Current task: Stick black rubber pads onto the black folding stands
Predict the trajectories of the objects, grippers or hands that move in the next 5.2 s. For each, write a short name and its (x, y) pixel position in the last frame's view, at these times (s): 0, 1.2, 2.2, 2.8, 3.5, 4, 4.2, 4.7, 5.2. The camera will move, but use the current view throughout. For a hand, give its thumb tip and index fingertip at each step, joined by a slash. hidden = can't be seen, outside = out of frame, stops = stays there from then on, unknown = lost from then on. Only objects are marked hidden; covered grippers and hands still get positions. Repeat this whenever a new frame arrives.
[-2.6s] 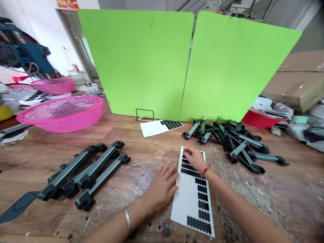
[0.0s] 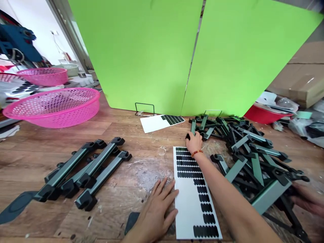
black and grey folding stand: (193, 128) (139, 184) (145, 185) (147, 178) (147, 178) (147, 179) (147, 179) (147, 179) (143, 191)
small black rubber pad: hidden hidden (181, 176) (169, 178) (164, 186) (164, 187) (165, 188) hidden hidden
right hand: (187, 140)/(187, 134) (146, 228)/(139, 211) (185, 176)/(184, 177) (170, 180)/(171, 182) (167, 187)/(168, 189) (168, 187)/(167, 190) (170, 187)/(167, 190) (173, 189)/(166, 188) (184, 178)/(183, 179)

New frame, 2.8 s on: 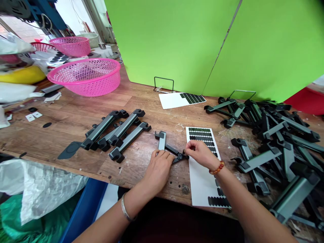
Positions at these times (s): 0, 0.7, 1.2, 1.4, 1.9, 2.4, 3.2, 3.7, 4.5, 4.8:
black and grey folding stand: (164, 147) (164, 147) (164, 147) (164, 148) (164, 147) (161, 156) (169, 155) (170, 168) stops
small black rubber pad: (185, 150) (180, 156) (180, 157) (181, 158) hidden hidden hidden hidden hidden hidden
small black rubber pad: hidden hidden hidden hidden hidden (197, 152) (192, 145) (152, 159) (146, 164) (146, 164)
left hand: (169, 162)/(175, 161) (169, 164)/(176, 164) (169, 165)/(179, 160) (171, 166)/(181, 160) (170, 166)/(182, 157) (194, 172)/(196, 157) (165, 147)/(164, 142) (147, 168)/(146, 158) (146, 168)/(147, 163) (146, 168)/(148, 163)
right hand: (187, 152)/(187, 153) (183, 157)/(183, 159) (183, 158)/(182, 160) (186, 158)/(182, 159) (189, 159)/(182, 158) (200, 153)/(198, 154) (192, 146)/(194, 144) (155, 159)/(156, 162) (150, 163)/(150, 165) (150, 162)/(150, 166)

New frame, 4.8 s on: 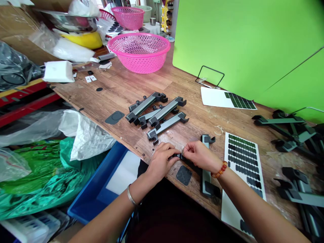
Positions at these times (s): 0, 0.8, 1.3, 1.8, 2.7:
black and grey folding stand: (202, 168) (202, 163) (200, 154) (204, 161) (200, 152)
left hand: (179, 158)/(181, 154) (179, 158)/(181, 153) (178, 156)/(180, 153) (192, 158)/(192, 150) (175, 135)/(178, 131)
right hand: (186, 154)/(185, 158) (189, 156)/(182, 158) (184, 166)/(180, 160) (236, 160)/(232, 162) (202, 162)/(200, 164)

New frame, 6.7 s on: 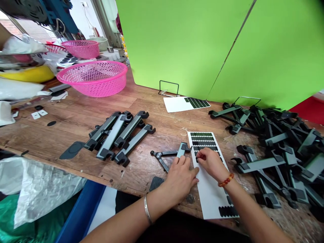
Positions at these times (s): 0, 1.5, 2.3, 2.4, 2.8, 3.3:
black and grey folding stand: (176, 157) (175, 178) stops
small black rubber pad: (197, 159) (155, 162) stops
left hand: (199, 180)/(198, 170) (153, 166)/(156, 161) stops
right hand: (201, 159)/(198, 160) (159, 160)/(160, 165) stops

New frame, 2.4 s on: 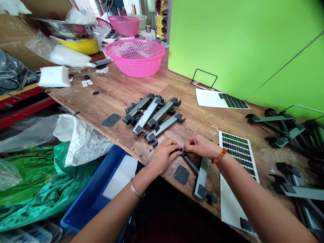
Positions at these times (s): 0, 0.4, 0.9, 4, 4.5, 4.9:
black and grey folding stand: (200, 172) (201, 172) (200, 172) (206, 164) (212, 164) (212, 164)
left hand: (181, 153)/(184, 149) (181, 153)/(184, 149) (181, 153)/(184, 149) (181, 158)/(191, 153) (197, 160)/(203, 153) (246, 203)/(234, 177)

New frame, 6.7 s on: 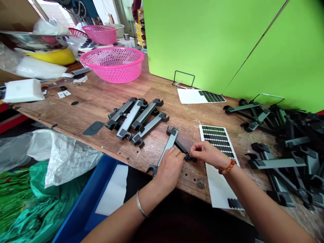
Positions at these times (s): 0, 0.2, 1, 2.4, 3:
black and grey folding stand: (170, 147) (170, 147) (170, 147) (174, 144) (186, 151)
left hand: (184, 161)/(187, 159) (182, 163)/(186, 160) (184, 163)/(189, 160) (179, 160)/(188, 150) (186, 164)/(178, 140)
right hand: (191, 155)/(193, 157) (191, 156)/(192, 157) (191, 157)/(192, 160) (232, 165)/(225, 157) (195, 146)/(190, 141)

